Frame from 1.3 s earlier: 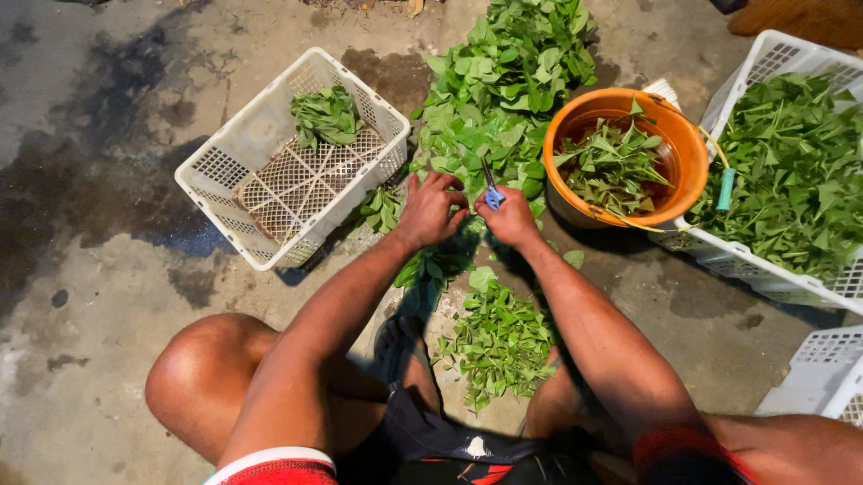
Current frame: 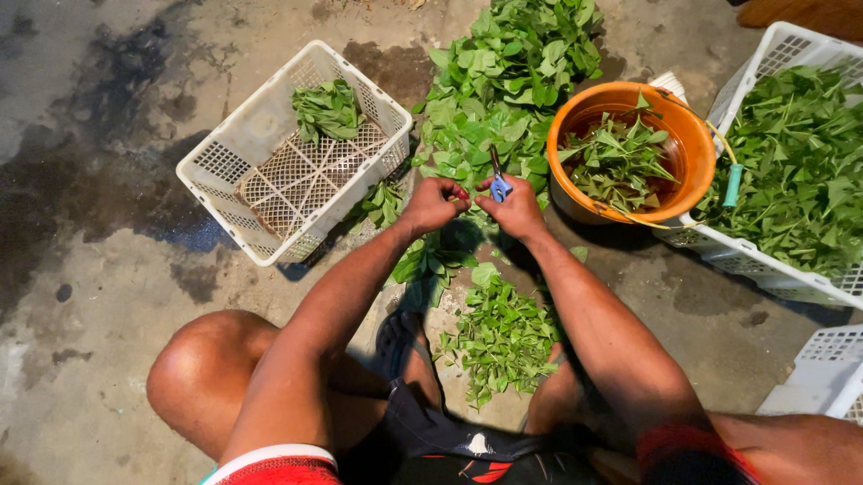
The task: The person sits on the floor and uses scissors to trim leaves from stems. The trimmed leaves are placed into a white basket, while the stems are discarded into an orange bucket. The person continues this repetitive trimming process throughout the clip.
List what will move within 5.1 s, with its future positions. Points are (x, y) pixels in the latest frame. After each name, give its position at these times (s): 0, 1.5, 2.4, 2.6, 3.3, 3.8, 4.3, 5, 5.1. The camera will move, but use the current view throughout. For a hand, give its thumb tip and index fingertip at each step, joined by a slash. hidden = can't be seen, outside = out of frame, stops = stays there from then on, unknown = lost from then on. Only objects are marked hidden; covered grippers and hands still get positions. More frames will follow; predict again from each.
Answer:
blue-handled scissors: (499, 185) (481, 205) (497, 186) (498, 187) (501, 196) (486, 197) (486, 204) (493, 182) (506, 179)
short green stem: (468, 198) (449, 184) (455, 190) (450, 179) (454, 175) (454, 179) hidden hidden hidden
left hand: (469, 205)/(465, 202) (455, 189)/(452, 184) (457, 177)/(460, 183) (449, 185)/(461, 164) (444, 180)/(447, 171) (449, 181)/(450, 169) (442, 159)/(439, 149) (455, 170)/(454, 160) (456, 173)/(455, 164)
right hand: (478, 201)/(482, 190) (472, 203)/(475, 222) (476, 197)/(480, 194) (479, 200)/(482, 197) (491, 212)/(490, 193) (479, 213)/(479, 194) (474, 220)/(478, 206) (475, 195)/(478, 187) (489, 189)/(493, 182)

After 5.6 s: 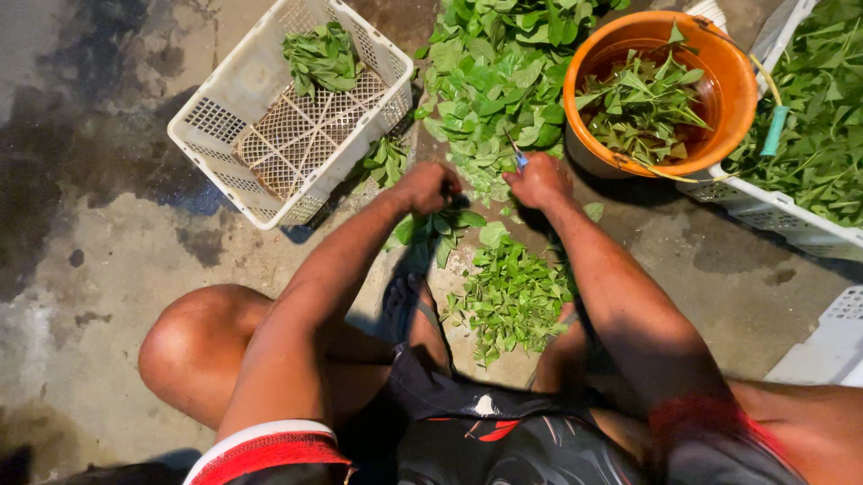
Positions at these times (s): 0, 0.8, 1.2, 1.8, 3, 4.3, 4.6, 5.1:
blue-handled scissors: (520, 160) (503, 166) (504, 164) (496, 130) (476, 149) (479, 149) (481, 150) (505, 125)
small leafy sprig: hidden (440, 196) (439, 190) (455, 152) (448, 133) stops
left hand: (448, 200)/(459, 190) (433, 204)/(426, 194) (434, 168)/(432, 170) (453, 132)/(459, 127) (444, 118)/(449, 105) (446, 127)/(454, 112) stops
right hand: (508, 176)/(522, 172) (500, 191)/(502, 176) (493, 183)/(493, 172) (466, 150)/(472, 142) (466, 146)/(466, 168) (469, 146)/(469, 167) (468, 146)/(471, 170) (479, 131)/(476, 127)

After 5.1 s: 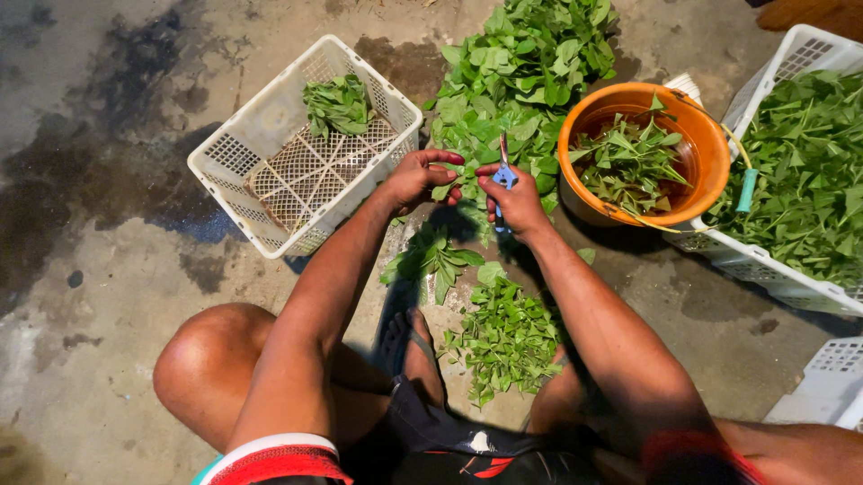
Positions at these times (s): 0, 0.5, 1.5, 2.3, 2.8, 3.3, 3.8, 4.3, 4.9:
blue-handled scissors: (504, 175) (505, 175) (510, 172) (511, 173) (511, 171) (484, 190) (485, 190) (497, 182) (497, 190)
small leafy sprig: (456, 183) (459, 187) (480, 165) (475, 180) (479, 184) (464, 170) (466, 170) (468, 174) (464, 167)
left hand: (454, 175)/(461, 162) (456, 161)/(472, 167) (471, 163)/(486, 156) (468, 173)/(471, 160) (472, 184)/(469, 181) (451, 165)/(459, 158) (456, 169)/(463, 159) (458, 170)/(466, 157) (452, 156)/(452, 145)
right hand: (481, 179)/(478, 175) (484, 180)/(482, 181) (495, 175)/(492, 184) (493, 176)/(491, 178) (494, 172)/(488, 176) (476, 188)/(473, 206) (477, 188)/(473, 205) (484, 180)/(480, 191) (482, 201)/(483, 189)

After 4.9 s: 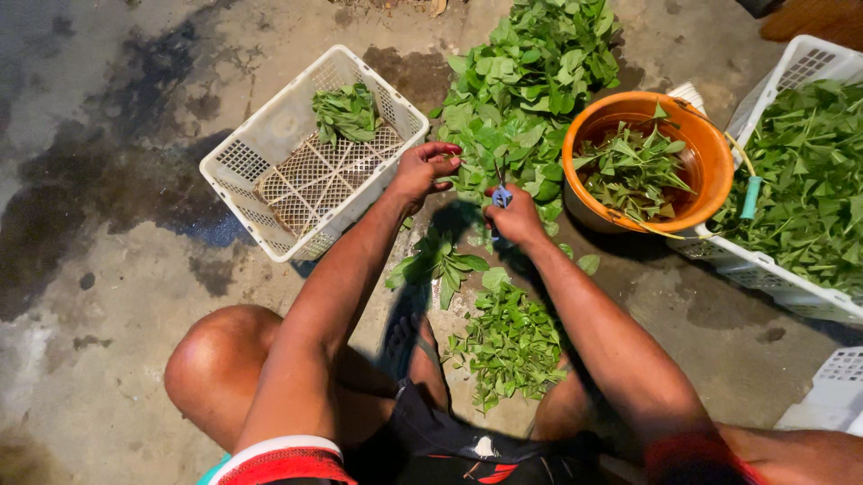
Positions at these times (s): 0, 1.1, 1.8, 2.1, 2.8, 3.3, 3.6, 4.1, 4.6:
blue-handled scissors: (502, 195) (497, 190) (498, 195) (493, 203) (512, 187) (512, 188) (513, 237) (505, 239) (505, 234)
thin-stemmed leafy sprig: hidden hidden hidden hidden hidden hidden (436, 250) (435, 250) (436, 231)
left hand: (457, 162)/(458, 152) (449, 154)/(437, 148) (450, 171)/(452, 176) (456, 185)/(455, 189) (455, 185)/(451, 188) (466, 194)/(463, 185) (423, 228)/(422, 224) (424, 240)/(425, 237) (416, 206)/(418, 211)
right hand: (486, 206)/(487, 195) (487, 202)/(499, 189) (491, 203)/(497, 187) (494, 211)/(487, 182) (497, 199)/(505, 179) (493, 204)/(496, 205) (511, 263)/(500, 257) (500, 262)/(498, 259) (499, 257)/(496, 252)

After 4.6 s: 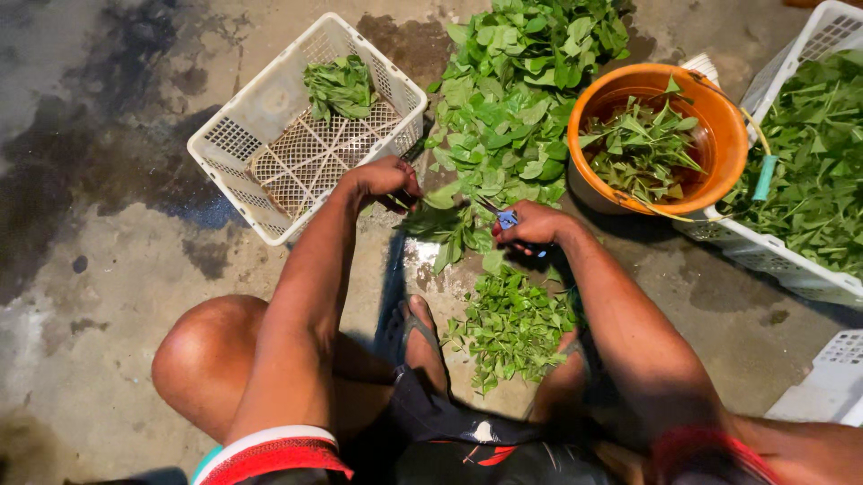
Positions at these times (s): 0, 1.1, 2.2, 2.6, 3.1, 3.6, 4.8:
blue-handled scissors: (506, 218) (497, 183) (481, 170) (497, 161) (485, 170) (501, 164) (618, 148)
thin-stemmed leafy sprig: (434, 216) (460, 137) (461, 128) (474, 139) (472, 137) (479, 146) hidden
left hand: (413, 190)/(415, 195) (426, 117)/(429, 120) (443, 110)/(444, 107) (456, 121)/(458, 117) (459, 118)/(461, 115) (460, 123)/(462, 128) (450, 193)/(453, 188)
right hand: (500, 242)/(496, 236) (484, 205)/(483, 179) (462, 183)/(460, 167) (474, 169)/(474, 162) (465, 186)/(468, 172) (484, 181)/(494, 168) (630, 126)/(620, 129)

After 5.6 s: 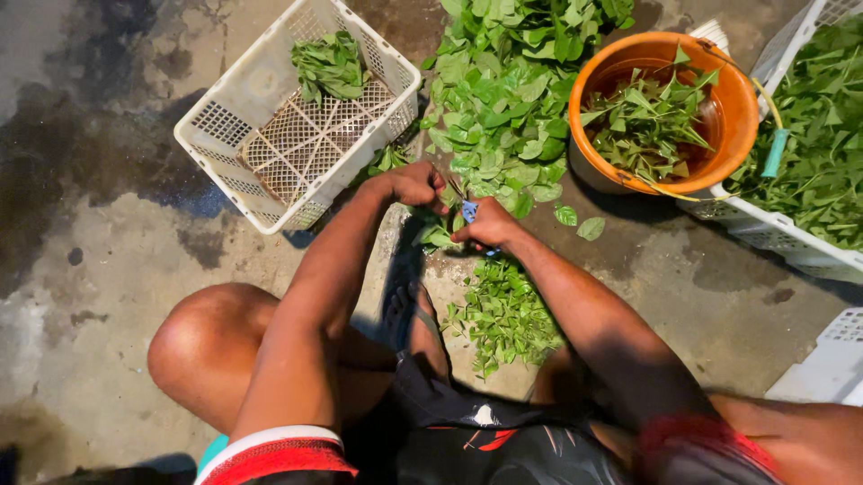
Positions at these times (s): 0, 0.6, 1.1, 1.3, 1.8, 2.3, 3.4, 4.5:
blue-handled scissors: (468, 209) (491, 177) (506, 155) (507, 150) (521, 138) (475, 178) (503, 136) (506, 144)
broad-leaved sprig: (440, 222) (452, 194) (480, 150) (479, 147) (475, 153) (445, 97) (466, 122) (474, 136)
left hand: (441, 212)/(425, 203) (464, 178)/(465, 172) (456, 193)/(463, 183) (449, 181)/(452, 163) (458, 174)/(458, 170) (435, 123)/(432, 112) (445, 126)/(444, 117) (450, 138)/(450, 131)
right hand: (453, 237)/(462, 228) (482, 185)/(473, 179) (484, 160)/(481, 157) (485, 161)/(482, 159) (499, 147)/(493, 141) (466, 194)/(465, 178) (487, 160)/(493, 150) (516, 172)/(508, 145)

